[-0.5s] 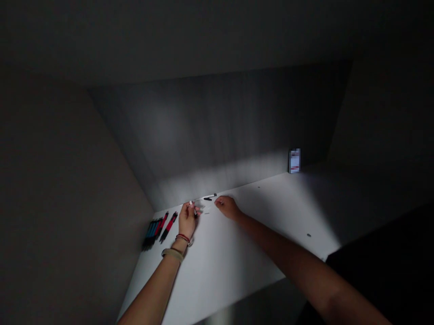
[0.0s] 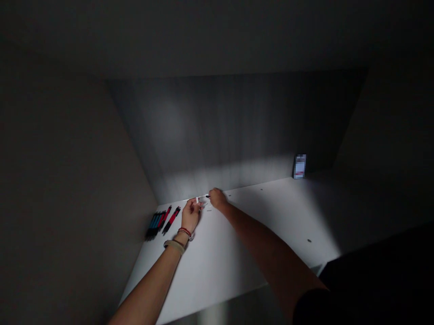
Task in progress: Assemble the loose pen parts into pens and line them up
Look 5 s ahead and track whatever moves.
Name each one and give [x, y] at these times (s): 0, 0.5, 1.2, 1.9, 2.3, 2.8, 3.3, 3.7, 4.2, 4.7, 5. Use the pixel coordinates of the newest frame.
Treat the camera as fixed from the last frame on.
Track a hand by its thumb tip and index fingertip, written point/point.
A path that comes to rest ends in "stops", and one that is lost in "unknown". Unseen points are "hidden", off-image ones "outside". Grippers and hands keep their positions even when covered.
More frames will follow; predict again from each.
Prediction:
white pen barrel: [197, 201] [199, 201] [203, 207] stops
black pen grip section: hidden [222, 192] [213, 201] stops
left hand: [201, 202]/[200, 201] [203, 203]/[202, 201] [207, 208]/[208, 204] stops
right hand: [211, 198]/[209, 197] [218, 195]/[219, 196] [212, 203]/[216, 200] [211, 205]/[216, 204] [211, 200]/[216, 211] [210, 204]/[213, 204] [211, 200]/[215, 203] [211, 200]/[214, 204] [210, 202]/[213, 203] [210, 203]/[213, 202] [213, 199]/[217, 209]

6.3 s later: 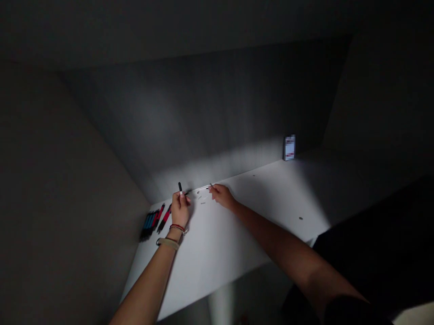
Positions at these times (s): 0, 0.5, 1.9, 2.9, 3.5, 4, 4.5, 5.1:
white pen barrel: [182, 195] [179, 196] [203, 205] [211, 204] stops
black pen grip section: [180, 186] [176, 188] [209, 198] [216, 201] [216, 198] [214, 203] stops
left hand: [186, 195]/[187, 194] [180, 195]/[183, 195] [210, 203]/[212, 204] [215, 204]/[213, 205] [214, 202]/[213, 204] [209, 205]/[212, 204] [211, 205]/[212, 203] [214, 203]/[213, 205]
right hand: [208, 188]/[211, 195] [203, 191]/[199, 193] [207, 200]/[216, 204] [212, 201]/[217, 204] [212, 201]/[216, 201] [209, 199]/[224, 206] [209, 199]/[219, 207] [210, 201]/[217, 205]

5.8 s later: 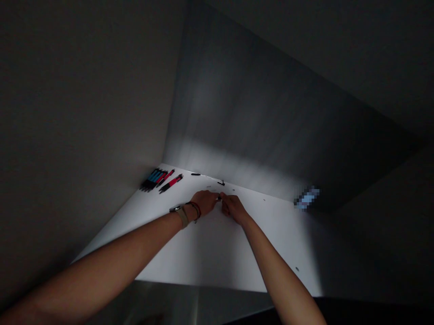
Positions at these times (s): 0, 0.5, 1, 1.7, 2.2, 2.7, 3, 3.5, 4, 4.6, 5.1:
white pen barrel: [215, 200] [215, 199] [216, 199] [215, 198] [216, 198] [215, 196] [215, 196] [214, 197] [214, 197] [214, 196] [209, 186]
black pen grip section: [220, 199] [220, 198] [221, 198] [221, 196] [221, 196] [222, 194] [222, 195] [222, 194] [222, 194] [226, 190] [221, 194]
left hand: [219, 199]/[218, 199] [220, 200]/[220, 201] [221, 200]/[219, 200] [220, 199]/[218, 200] [222, 198]/[220, 198] [220, 198]/[222, 193] [221, 198]/[219, 198] [221, 197]/[221, 194] [221, 197]/[220, 195] [219, 197]/[220, 198] [220, 186]/[219, 189]
right hand: [222, 192]/[224, 209] [221, 195]/[222, 203] [219, 197]/[223, 201] [221, 196]/[223, 194] [224, 193]/[224, 193] [224, 195]/[224, 187] [222, 194]/[223, 194] [222, 197]/[224, 189] [222, 196]/[225, 188] [226, 192]/[227, 188] [219, 199]/[222, 195]

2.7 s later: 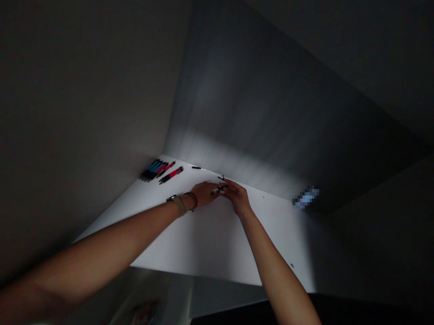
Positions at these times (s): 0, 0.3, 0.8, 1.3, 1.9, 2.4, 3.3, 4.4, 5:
white pen barrel: [215, 190] [215, 190] [214, 191] [214, 191] [214, 189] [209, 179] [211, 182] [212, 183] [217, 184]
left hand: [220, 192]/[222, 188] [221, 192]/[218, 193] [221, 191]/[221, 189] [221, 191]/[219, 190] [219, 191]/[220, 193] [221, 180]/[219, 183] [224, 182]/[220, 184] [219, 184]/[219, 186] [220, 187]/[221, 187]
right hand: [224, 189]/[224, 182] [222, 188]/[223, 188] [222, 191]/[225, 184] [222, 190]/[225, 183] [227, 186]/[227, 183] [218, 192]/[222, 189] [221, 188]/[223, 187] [225, 187]/[228, 184] [229, 181]/[227, 193]

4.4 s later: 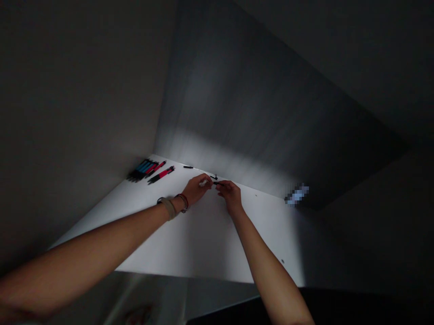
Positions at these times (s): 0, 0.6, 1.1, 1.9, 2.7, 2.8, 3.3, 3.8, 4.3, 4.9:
white pen barrel: [203, 182] [209, 183] [207, 181] [207, 181] [209, 188] [209, 187] [208, 187] [207, 188] [199, 176] [182, 164]
black pen grip section: [217, 182] [217, 187] [216, 183] [216, 184] [217, 188] [217, 187] [216, 187] [216, 187] [207, 168] [185, 154]
left hand: [211, 183]/[211, 185] [212, 186]/[213, 186] [209, 183]/[211, 184] [211, 180]/[211, 184] [209, 189]/[213, 190] [209, 189]/[213, 189] [209, 186]/[213, 185] [207, 188]/[210, 188] [205, 176]/[206, 179] [186, 161]/[188, 165]
right hand: [217, 186]/[220, 183] [221, 180]/[220, 192] [221, 184]/[222, 183] [221, 182]/[219, 190] [221, 181]/[222, 194] [222, 181]/[222, 195] [222, 181]/[222, 194] [220, 182]/[221, 196] [228, 179]/[222, 190] [220, 183]/[217, 193]

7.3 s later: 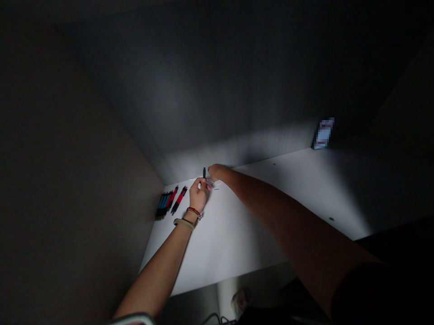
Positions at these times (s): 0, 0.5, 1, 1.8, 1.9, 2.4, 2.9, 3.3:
black pen grip section: [204, 172] [204, 172] [206, 172] [206, 172] [209, 172] [214, 181] stops
thin white ink refill: hidden hidden [216, 165] [203, 172] [206, 171] [208, 176] [211, 175] hidden
small metal spring: [216, 190] [216, 190] [216, 190] [220, 181] [220, 180] [222, 174] stops
left hand: [205, 179]/[208, 183] [205, 179]/[207, 182] [208, 179]/[210, 181] [207, 179]/[209, 181] [209, 179]/[211, 181] [211, 186]/[211, 185] stops

